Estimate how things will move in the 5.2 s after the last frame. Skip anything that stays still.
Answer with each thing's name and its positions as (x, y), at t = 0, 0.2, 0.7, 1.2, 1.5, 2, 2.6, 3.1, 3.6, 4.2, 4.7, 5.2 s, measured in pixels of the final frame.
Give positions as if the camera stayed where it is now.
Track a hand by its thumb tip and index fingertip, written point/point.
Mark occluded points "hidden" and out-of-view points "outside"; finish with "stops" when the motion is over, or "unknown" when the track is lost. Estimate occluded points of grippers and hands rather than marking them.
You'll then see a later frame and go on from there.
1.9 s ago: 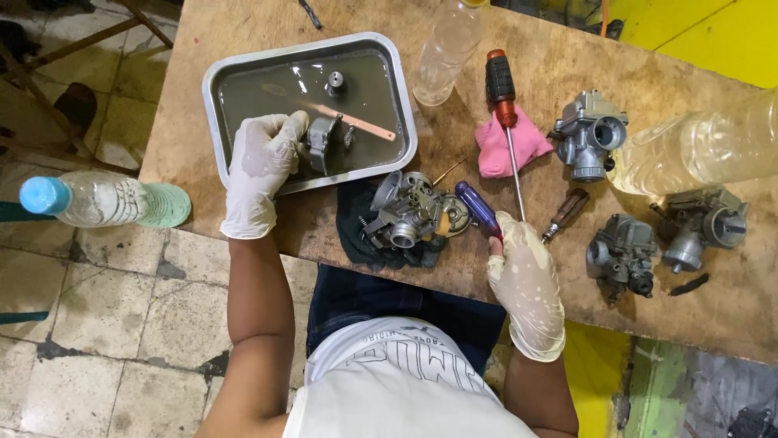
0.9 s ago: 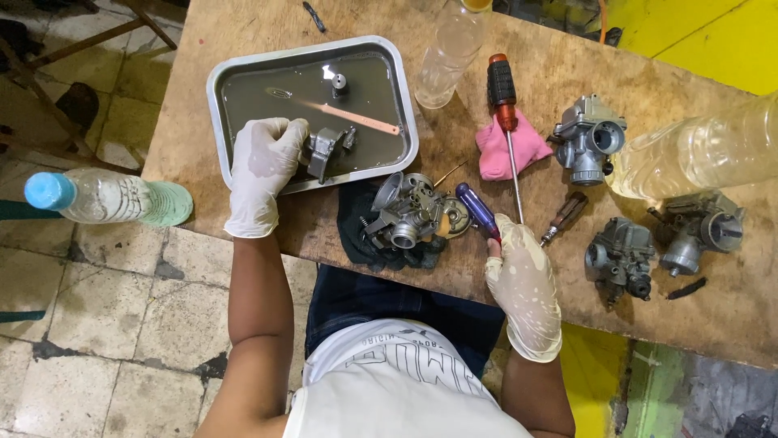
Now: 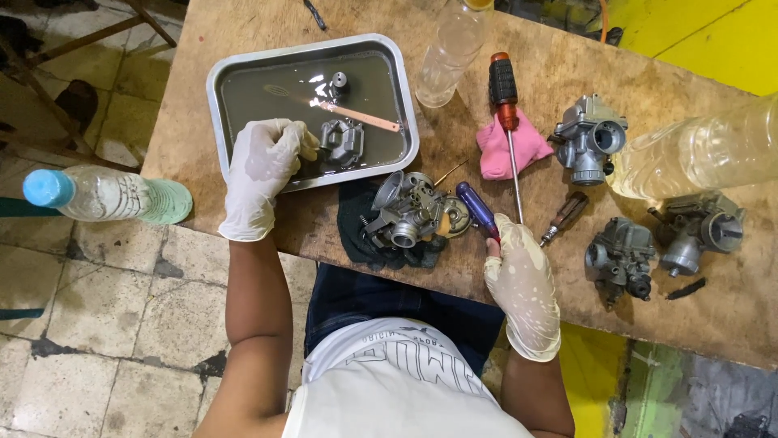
gray metal carburetor float bowl: (342, 142) (342, 142) (342, 142) (343, 136) (346, 134) (347, 134) (310, 126) (297, 138) stops
purple-handled screwdriver with red collar: (494, 230) (494, 230) (494, 229) (493, 230) (493, 231) (492, 231) (491, 231) (491, 232) (506, 231) (496, 250) (490, 233) (463, 195)
left hand: (309, 129)/(317, 153) (305, 129)/(318, 134) (325, 162)/(329, 116) (329, 150)/(330, 117) (328, 154)/(334, 117) (334, 165)/(335, 117) (309, 134)/(296, 104) (303, 155)/(291, 121) (294, 134)/(275, 95) (436, 206)/(461, 163) (469, 231)/(477, 182) (436, 169)/(430, 150)
right hand: (492, 238)/(496, 219) (490, 239)/(494, 219) (489, 238)/(495, 219) (489, 238)/(494, 218) (490, 238)/(494, 219) (488, 238)/(493, 219) (487, 238)/(494, 219) (486, 237)/(493, 219) (500, 240)/(504, 219) (478, 250)/(484, 221) (480, 228)/(495, 194) (532, 229)/(538, 207)

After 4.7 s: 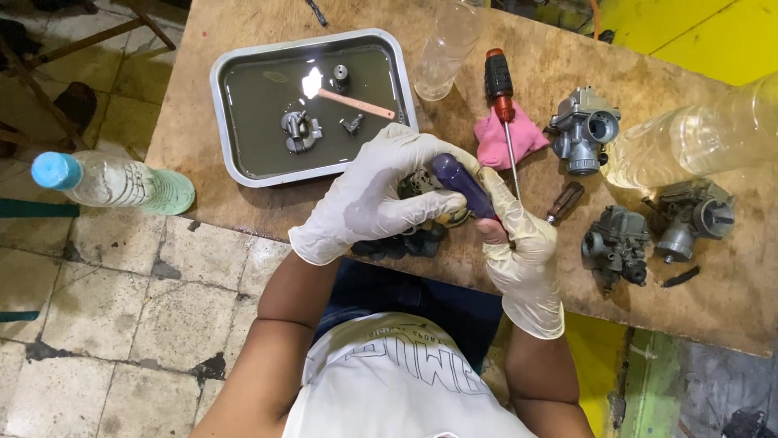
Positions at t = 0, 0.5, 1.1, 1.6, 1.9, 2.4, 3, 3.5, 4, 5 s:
purple-handled screwdriver with red collar: (489, 215) (461, 179) (468, 180) (480, 186) (473, 181) (477, 180) (471, 169) (497, 159) (492, 152) (526, 207)
left hand: (468, 211)/(475, 163) (435, 150)/(429, 132) (434, 147)/(434, 129) (447, 159)/(444, 137) (421, 154)/(434, 144) (428, 155)/(438, 137) (426, 144)/(430, 125) (458, 137)/(458, 112) (444, 119)/(451, 99) (431, 118)/(456, 103)
right hand: (478, 213)/(493, 180) (529, 213)/(534, 193) (505, 229)/(522, 204) (506, 236)/(526, 204) (568, 231)/(565, 212) (546, 220)/(549, 202) (507, 213)/(527, 194) (490, 185)/(520, 164) (480, 187)/(519, 162) (514, 197)/(513, 202)

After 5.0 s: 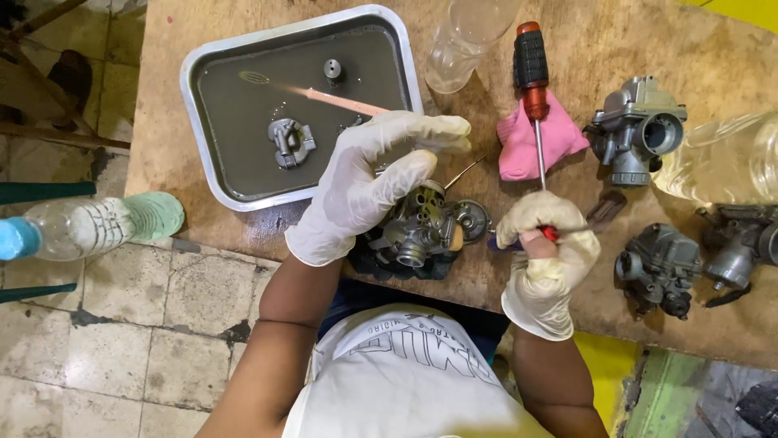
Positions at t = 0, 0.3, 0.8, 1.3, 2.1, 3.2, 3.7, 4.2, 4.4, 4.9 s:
purple-handled screwdriver with red collar: (536, 235) (541, 241) (493, 233) (475, 238) (500, 235) (482, 242) (474, 230) (492, 228) (480, 221) (505, 195)
left hand: (432, 159)/(460, 131) (428, 153)/(456, 123) (445, 146)/(458, 119) (470, 210)/(484, 195) (476, 191)/(480, 169) (472, 219)/(482, 213) (470, 215)/(478, 206) (463, 197)/(471, 189) (463, 186)/(463, 163) (461, 174)/(461, 152)
right hand: (523, 224)/(522, 228) (546, 230)/(530, 218) (474, 235)/(474, 212) (462, 232)/(456, 211) (468, 238)/(484, 178) (469, 257)/(472, 189) (469, 237)/(470, 192) (629, 235)/(573, 170) (615, 238)/(563, 178) (583, 228)/(609, 185)

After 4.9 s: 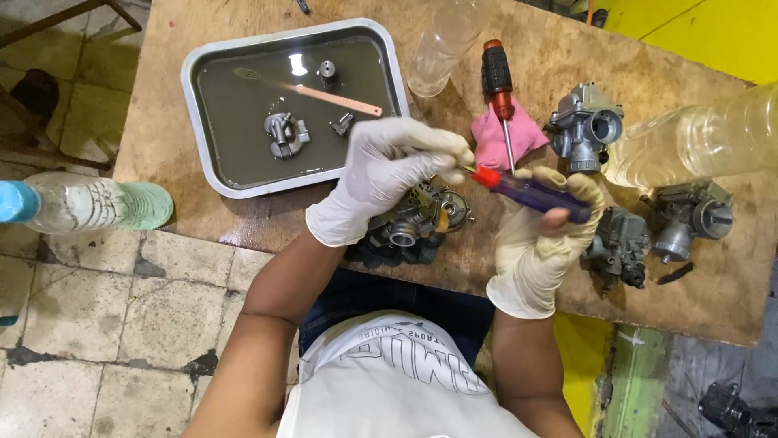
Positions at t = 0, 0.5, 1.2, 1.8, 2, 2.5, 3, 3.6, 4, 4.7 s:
purple-handled screwdriver with red collar: (501, 184) (527, 210) (510, 219) (501, 216) (499, 216) (494, 215) (491, 218) stops
left hand: (461, 162)/(461, 140) (433, 139)/(458, 123) (438, 141)/(460, 127) (464, 181)/(479, 163) (448, 180)/(462, 178) (444, 182)/(458, 183) (447, 184)/(451, 186) (448, 183)/(454, 186) (447, 181)/(458, 186) (448, 180)/(449, 189)
right hand: (573, 216)/(596, 176) (598, 199)/(628, 175) (579, 216)/(598, 189) (584, 214)/(598, 176) (624, 213)/(578, 191) (587, 228)/(584, 191) (580, 208)/(620, 188) (568, 218)/(580, 204) (580, 218)/(596, 191) (572, 225)/(567, 201)

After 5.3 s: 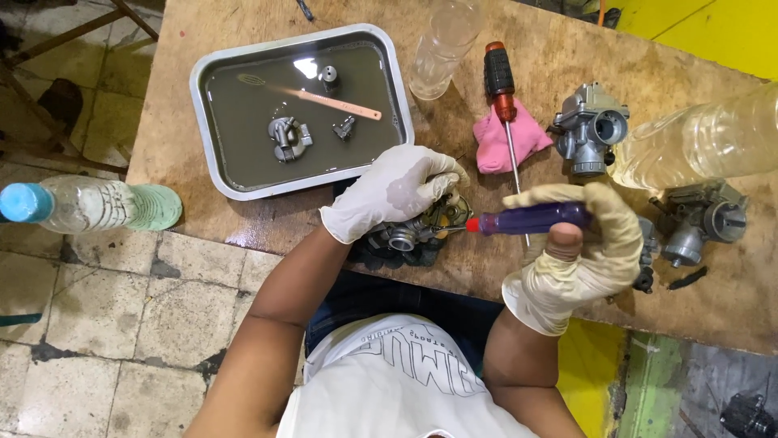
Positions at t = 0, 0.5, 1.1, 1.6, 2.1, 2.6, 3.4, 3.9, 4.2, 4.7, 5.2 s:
right hand: (570, 228)/(591, 201) (561, 225)/(575, 207) (540, 245)/(573, 205) (583, 228)/(579, 201) (572, 221)/(557, 196) (549, 214)/(567, 192) (579, 231)/(580, 200) (575, 230)/(597, 176) (579, 227)/(607, 179) (556, 235)/(589, 205) (582, 228)/(592, 194)

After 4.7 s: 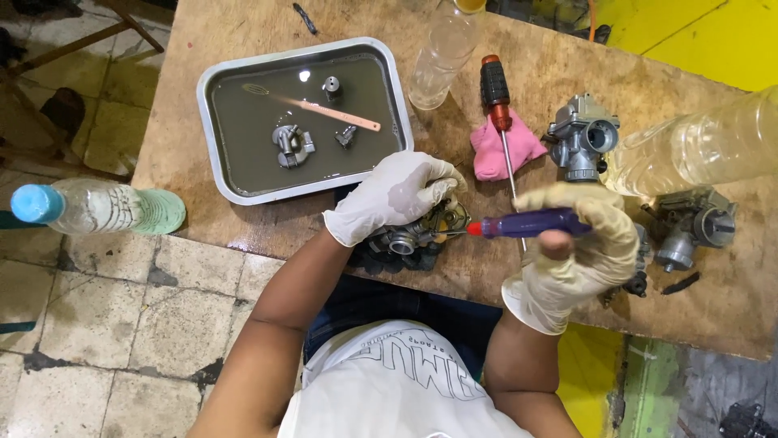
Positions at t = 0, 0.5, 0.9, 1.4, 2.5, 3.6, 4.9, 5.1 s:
purple-handled screwdriver with red collar: (490, 227) (490, 224) (489, 222) (540, 253) (506, 231) (503, 215) (497, 219) (489, 223)
right hand: (548, 236)/(579, 207) (573, 229)/(582, 198) (534, 225)/(553, 196) (477, 224)/(488, 216) (585, 197)/(583, 184) (573, 200)/(608, 175) (552, 186)/(594, 181) (537, 194)/(576, 192)

